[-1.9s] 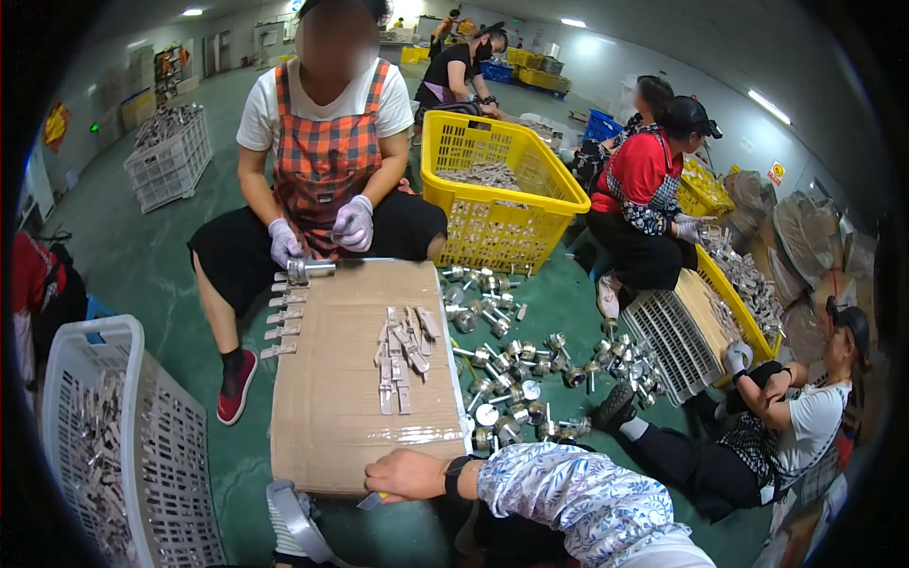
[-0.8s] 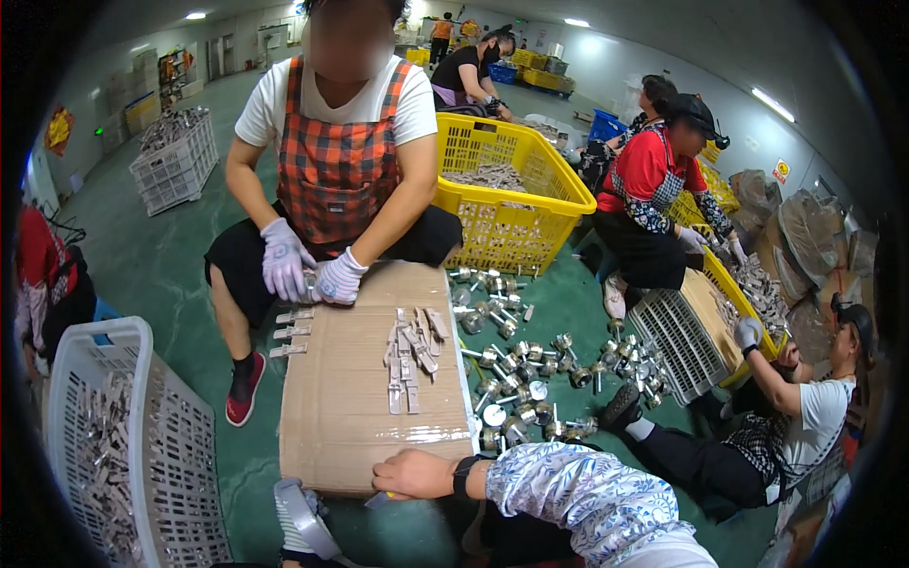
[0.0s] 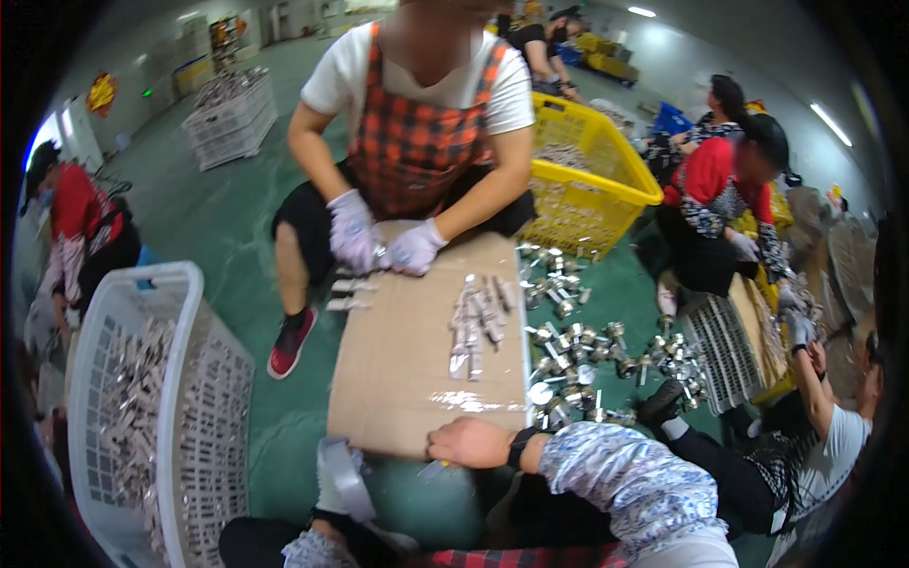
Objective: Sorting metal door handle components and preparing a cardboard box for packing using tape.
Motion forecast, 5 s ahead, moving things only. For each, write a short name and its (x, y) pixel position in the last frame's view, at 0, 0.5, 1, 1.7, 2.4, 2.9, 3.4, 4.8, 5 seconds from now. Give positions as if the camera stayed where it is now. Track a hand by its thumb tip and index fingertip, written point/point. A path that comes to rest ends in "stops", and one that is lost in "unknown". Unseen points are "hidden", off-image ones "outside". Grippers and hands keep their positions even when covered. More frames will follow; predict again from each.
roll of clear packing tape: (347, 480) (363, 482) stops
yellow utility knife: (442, 464) (459, 463) (418, 441) stops
left hand: (344, 440)/(345, 441) (345, 437)/(359, 441) (343, 438)/(356, 439) (365, 449)/(362, 435) (355, 439)/(362, 436) (366, 450)/(361, 433) (371, 452)/(361, 435) (357, 444)/(363, 436) (355, 443)/(365, 437)
right hand: (447, 465)/(441, 453) (462, 461)/(459, 451) (420, 443)/(418, 433) stops

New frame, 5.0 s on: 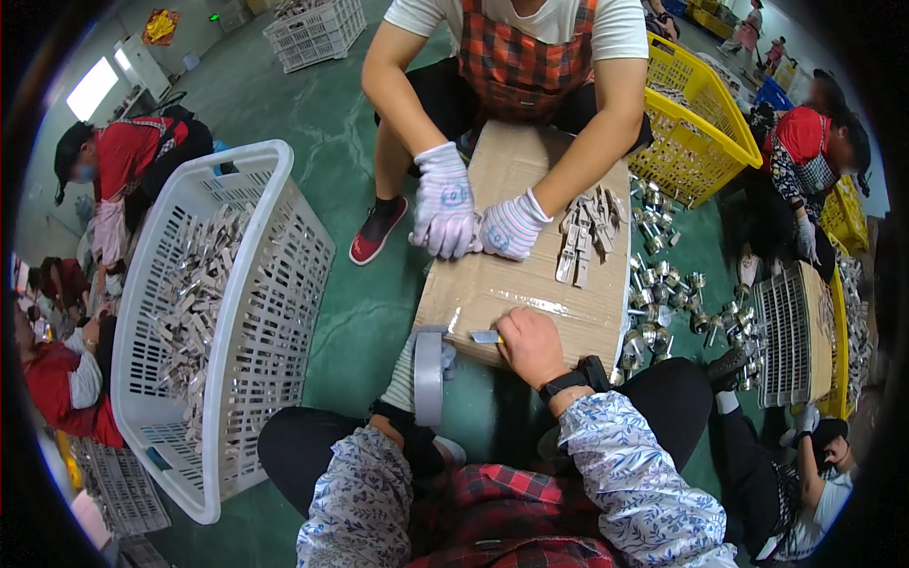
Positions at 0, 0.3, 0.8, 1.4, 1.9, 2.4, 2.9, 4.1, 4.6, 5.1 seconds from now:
roll of clear packing tape: (429, 378) (430, 379) (430, 381) (417, 383) (421, 390) (421, 393) (422, 393) (442, 395) (433, 401) (441, 405)
yellow utility knife: (496, 337) (495, 337) (496, 337) (494, 336) (496, 336) (494, 337) (494, 336) (491, 321) (464, 348) (458, 341)
left hand: (432, 336)/(442, 330) (431, 336)/(443, 330) (432, 336)/(443, 326) (435, 343)/(440, 350) (438, 350)/(444, 353) (434, 349)/(444, 353) (437, 354)/(443, 357) (433, 346)/(448, 352) (428, 351)/(440, 347) (440, 356)/(448, 354)
right hand: (502, 340)/(502, 329) (502, 340)/(503, 329) (501, 338)/(504, 329) (503, 339)/(503, 327) (504, 339)/(504, 327) (500, 336)/(502, 328) (502, 338)/(502, 327) (496, 329)/(500, 319) (465, 352)/(473, 340) (464, 344)/(472, 336)

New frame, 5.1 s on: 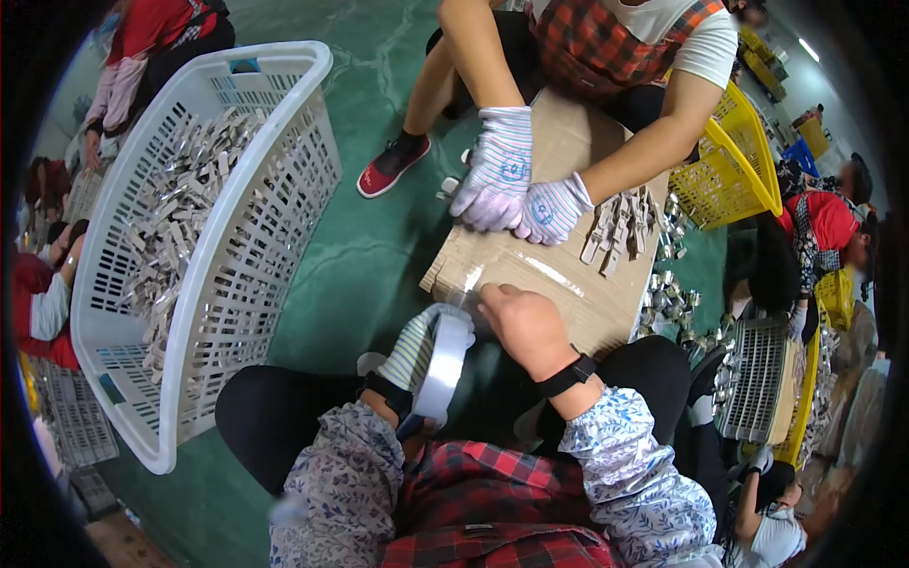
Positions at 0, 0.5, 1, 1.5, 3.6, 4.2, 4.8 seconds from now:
roll of clear packing tape: (442, 368) (429, 371) (394, 284) (377, 302) (397, 383) (539, 237) (518, 214)
yellow utility knife: (480, 302) (465, 301) hidden hidden (573, 325) (516, 372) (515, 367)
left hand: (451, 314)/(460, 313) (421, 322)/(434, 323) (413, 243)/(430, 234) (401, 276)/(402, 265) (415, 336)/(416, 333) (579, 190)/(584, 180) (551, 178)/(555, 172)
right hand: (485, 307)/(496, 299) (475, 314)/(473, 309) (637, 314)/(652, 298) (617, 327)/(625, 322) (590, 345)/(589, 320) (534, 367)/(527, 360) (535, 363)/(526, 359)

